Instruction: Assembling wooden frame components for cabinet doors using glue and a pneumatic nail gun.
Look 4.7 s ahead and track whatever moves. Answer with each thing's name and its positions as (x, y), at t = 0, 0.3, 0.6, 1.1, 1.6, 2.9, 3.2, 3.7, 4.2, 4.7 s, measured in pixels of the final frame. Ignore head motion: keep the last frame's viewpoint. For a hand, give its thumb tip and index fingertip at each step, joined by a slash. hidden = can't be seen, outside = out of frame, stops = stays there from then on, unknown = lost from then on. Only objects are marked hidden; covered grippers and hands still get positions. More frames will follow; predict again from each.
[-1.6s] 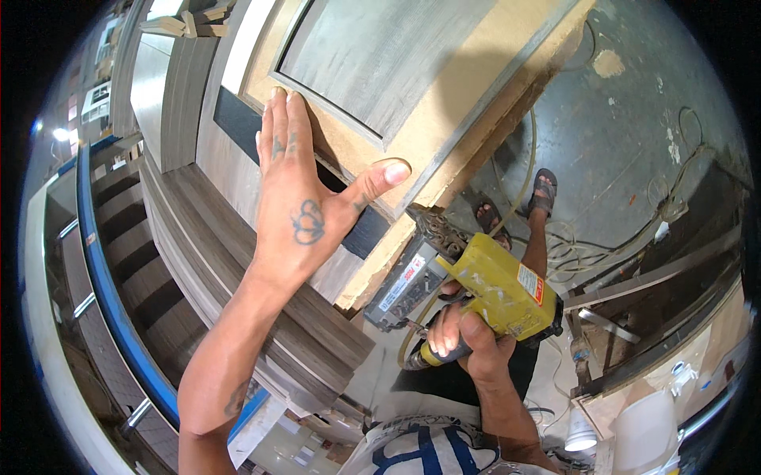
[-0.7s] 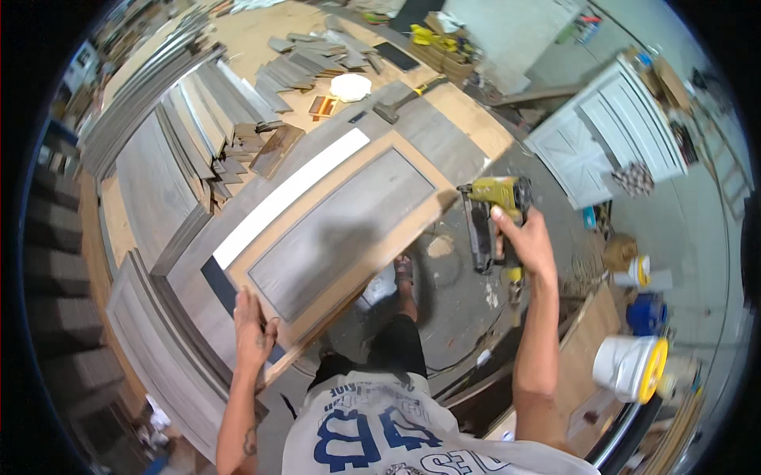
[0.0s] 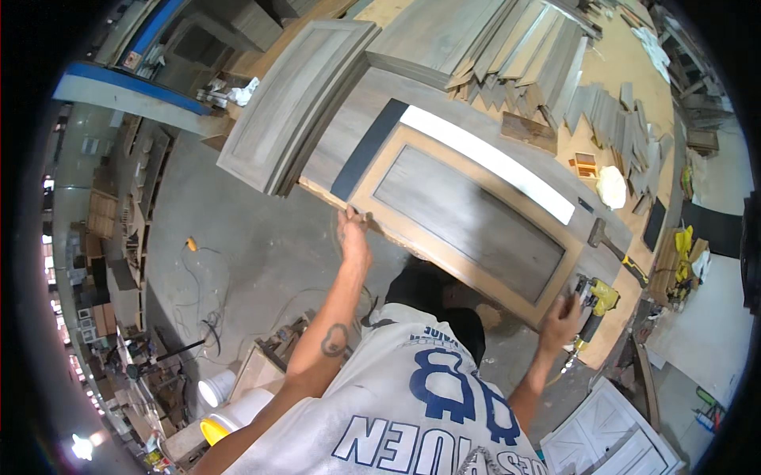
pale yellow glue bag: (611, 186) (611, 186) (611, 186) (611, 186) (611, 186) (611, 186) (611, 186) (616, 175) (576, 176) (386, 141)
left hand: (364, 214)/(345, 206) (361, 211)/(346, 204) (350, 216)/(349, 209) (395, 256)/(398, 253) (393, 255)/(394, 255) (339, 248)/(343, 250) (343, 258)/(347, 260) (364, 257)/(367, 257) (367, 261)/(374, 259) (342, 291)/(353, 290)
right hand: (560, 298)/(576, 293) (547, 287)/(567, 283) (549, 281)/(566, 280) (575, 263)/(571, 267) (614, 166)/(616, 169) (589, 140)/(599, 145) (602, 162)/(615, 165) (611, 184)/(612, 181) (609, 183)/(567, 154) (505, 109)/(442, 108)

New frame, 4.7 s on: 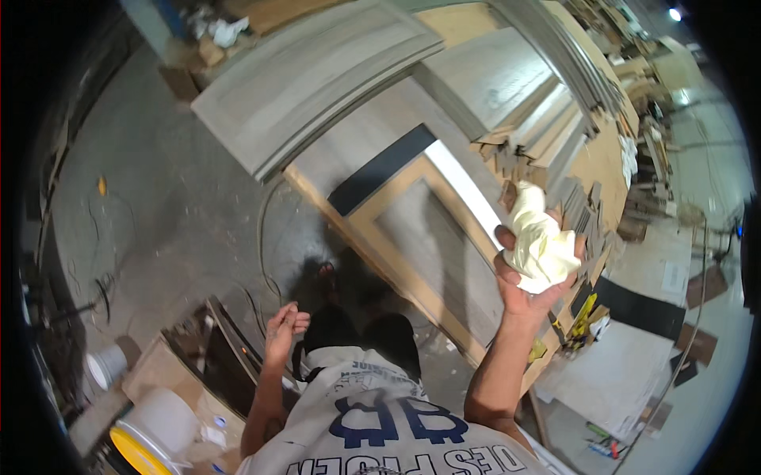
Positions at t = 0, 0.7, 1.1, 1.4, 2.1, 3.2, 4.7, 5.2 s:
pale yellow glue bag: (537, 243) (361, 196) (344, 193) (342, 198) (351, 192) (391, 163) (491, 198) (520, 236)
left hand: (292, 307)/(299, 305) (300, 177)/(307, 181) (296, 177)/(303, 184) (297, 176)/(304, 184) (296, 177)/(305, 188) (292, 185)/(301, 196) (275, 181)/(271, 193) (269, 178)/(262, 179)
right hand: (592, 243)/(552, 214) (409, 197)/(404, 185) (386, 204)/(396, 186) (386, 203)/(394, 192) (392, 197)/(400, 189) (424, 176)/(432, 169) (494, 216)/(500, 212) (513, 252)/(518, 245)

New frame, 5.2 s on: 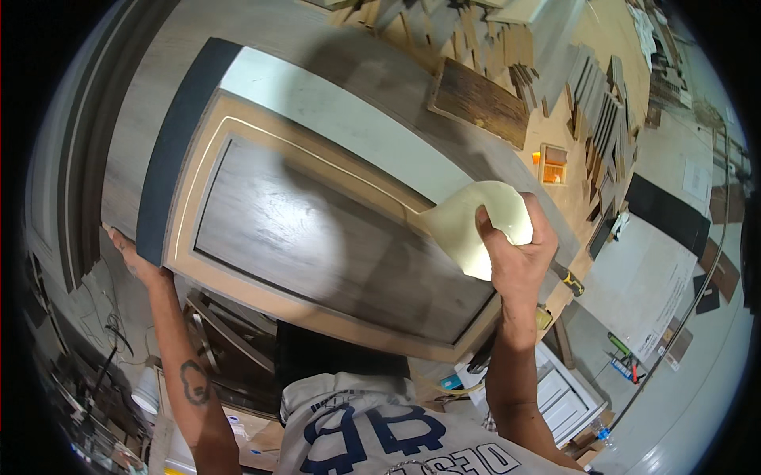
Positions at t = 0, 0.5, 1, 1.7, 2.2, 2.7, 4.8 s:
pale yellow glue bag: (478, 226) (521, 265) (541, 293) (523, 339) (489, 377) (464, 374) (254, 259)
left hand: (111, 232)/(121, 217) (106, 229)/(115, 219) (97, 230)/(118, 212) (101, 214)/(119, 199) (99, 211)/(124, 189) (105, 215)/(130, 189) (140, 211)/(154, 204)
right hand: (483, 218)/(493, 202) (524, 263)/(533, 248) (544, 295)/(553, 281) (523, 336)/(534, 329) (488, 373)/(497, 368) (470, 371)/(479, 367) (228, 245)/(250, 227)

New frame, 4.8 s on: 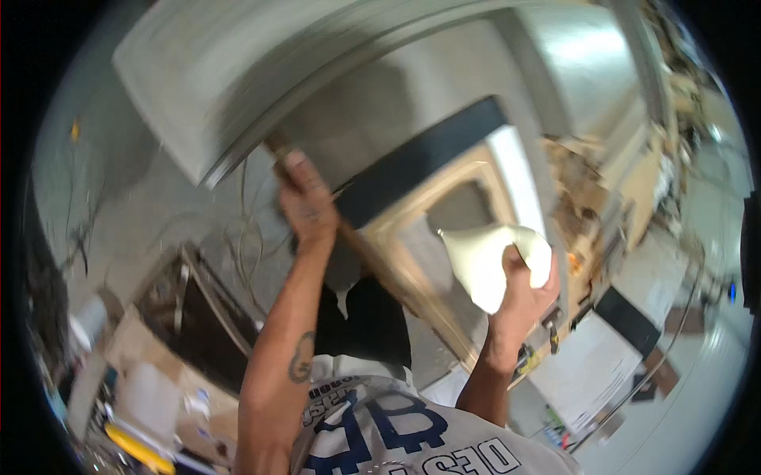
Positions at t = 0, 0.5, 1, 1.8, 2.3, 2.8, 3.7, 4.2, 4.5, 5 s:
pale yellow glue bag: (492, 261) (550, 405) (581, 323) (570, 287) stops
flat grey wood-grain panels: hidden hidden hidden (576, 41) (576, 44) (577, 41) (540, 80) (443, 301) (467, 381) (512, 308)
left hand: (296, 156)/(285, 156) (260, 142)/(261, 148) (306, 292)/(293, 287) (502, 34)/(482, 6) (511, 50)/(496, 17) (505, 70)/(495, 37) (397, 181)/(397, 169) (211, 366)/(193, 325) (207, 362)/(280, 314) (376, 261)/(384, 238)
right hand: (511, 251)/(519, 247) (558, 414)/(563, 386) (577, 334)/(577, 318) (551, 236)/(557, 227) (541, 116)/(542, 125) (546, 112)/(545, 125) (455, 221)/(441, 226) (513, 310)/(495, 282) (492, 384)/(494, 365) (493, 382)/(494, 368)

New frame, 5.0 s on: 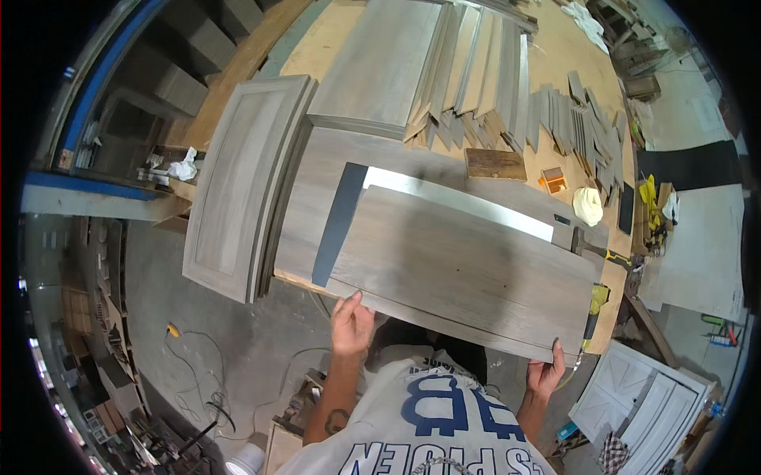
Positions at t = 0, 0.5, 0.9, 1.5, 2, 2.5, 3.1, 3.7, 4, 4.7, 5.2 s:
yellow pneumatic nail gun: (596, 309) (596, 309) (596, 309) (596, 309) (592, 314) (610, 304) (606, 300) stops
flat grey wood-grain panels: (464, 273) (471, 269) (490, 277) (496, 282) (472, 275) (463, 281) (443, 278) (482, 275) (490, 283) (427, 285) (433, 290)
left hand: (356, 298)/(357, 283) (344, 297)/(344, 302) (339, 291)/(342, 294) (380, 307)/(388, 313) (407, 299)/(407, 313) (336, 302)/(317, 298) (335, 304)/(319, 298) (381, 244)/(357, 235) (367, 254)/(344, 249) (374, 310)/(365, 311) (380, 314)/(375, 312)
right hand: (560, 347)/(557, 332) (551, 339)/(543, 329) (551, 343)/(541, 335) (546, 339)/(524, 352) (580, 322)/(594, 313) (606, 309)/(615, 302) (565, 306)/(569, 299) (566, 306)/(575, 303) (563, 313)/(571, 311) (392, 208)/(398, 194) (405, 208)/(408, 195)

